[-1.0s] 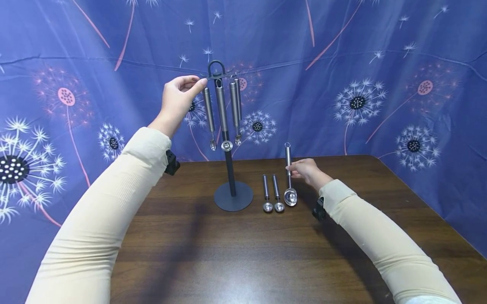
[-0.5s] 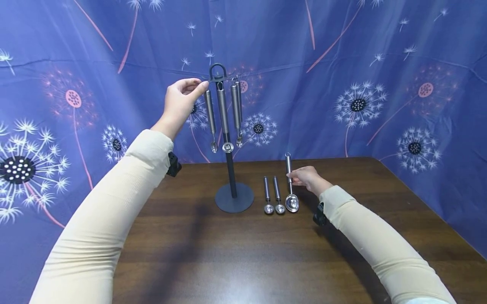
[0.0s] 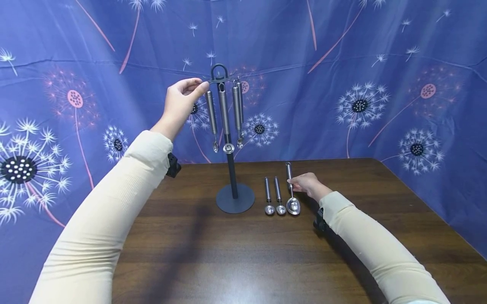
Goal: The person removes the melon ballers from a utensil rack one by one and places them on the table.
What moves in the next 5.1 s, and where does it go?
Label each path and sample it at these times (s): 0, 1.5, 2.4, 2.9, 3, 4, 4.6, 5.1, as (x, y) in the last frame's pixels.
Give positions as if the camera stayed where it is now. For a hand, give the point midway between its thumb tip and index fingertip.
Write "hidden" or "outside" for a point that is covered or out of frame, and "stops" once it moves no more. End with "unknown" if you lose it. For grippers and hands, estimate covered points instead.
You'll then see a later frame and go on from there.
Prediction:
right hand: (295, 182) (297, 186) (296, 179) (293, 171) (292, 172) (287, 168) (286, 158) (281, 146)

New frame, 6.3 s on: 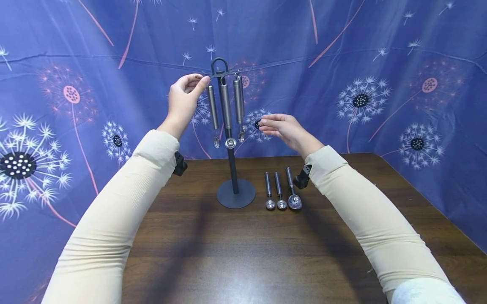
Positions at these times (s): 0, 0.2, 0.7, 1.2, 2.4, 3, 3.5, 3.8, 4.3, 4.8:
steel melon baller: (242, 106) (242, 106) (242, 106) (242, 107) (260, 107) (268, 114) (279, 126) (286, 131) (291, 144) (296, 154)
right hand: (267, 118) (264, 113) (256, 102) (246, 99) (262, 101) (271, 109) (283, 120) (290, 125) (295, 138) (301, 149)

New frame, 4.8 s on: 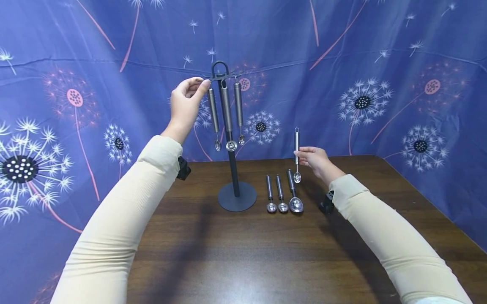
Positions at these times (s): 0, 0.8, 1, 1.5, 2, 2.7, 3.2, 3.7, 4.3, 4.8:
steel melon baller: (297, 156) (303, 166) (303, 171) (304, 180) (307, 187) (307, 192) (305, 193) stops
right hand: (302, 151) (306, 162) (307, 166) (308, 175) (310, 183) (311, 189) (309, 189) (309, 188) (311, 187) (310, 177)

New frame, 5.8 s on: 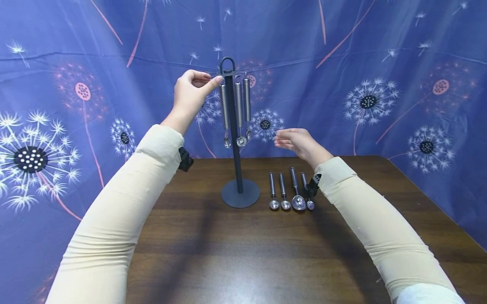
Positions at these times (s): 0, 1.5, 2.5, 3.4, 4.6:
steel melon baller: (248, 108) (249, 109) (262, 111) (272, 121) (292, 139)
right hand: (282, 132) (253, 105) (267, 108) (277, 119) (297, 136)

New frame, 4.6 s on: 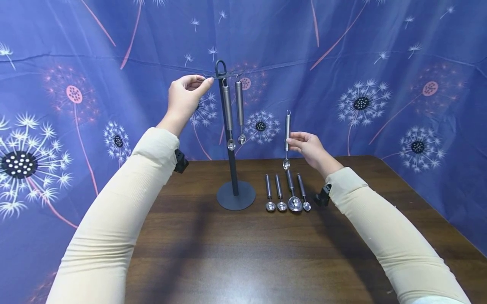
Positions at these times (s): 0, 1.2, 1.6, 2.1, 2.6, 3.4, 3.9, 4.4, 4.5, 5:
steel melon baller: (288, 140) (303, 153) (309, 161) (313, 172) (314, 182) (313, 190) stops
right hand: (293, 138) (310, 150) (314, 158) (319, 169) (319, 179) (320, 187) (318, 189) stops

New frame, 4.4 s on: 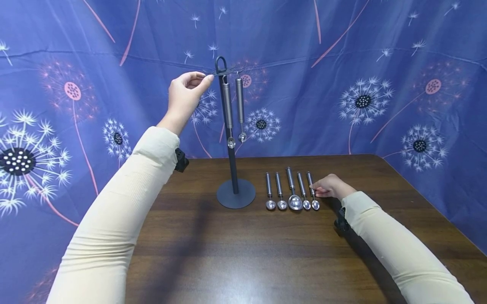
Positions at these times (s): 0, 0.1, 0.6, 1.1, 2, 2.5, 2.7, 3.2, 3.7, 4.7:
right hand: (318, 188) (318, 188) (317, 188) (319, 181) (306, 158) (293, 146) (288, 138) (271, 124) (257, 106) (252, 102)

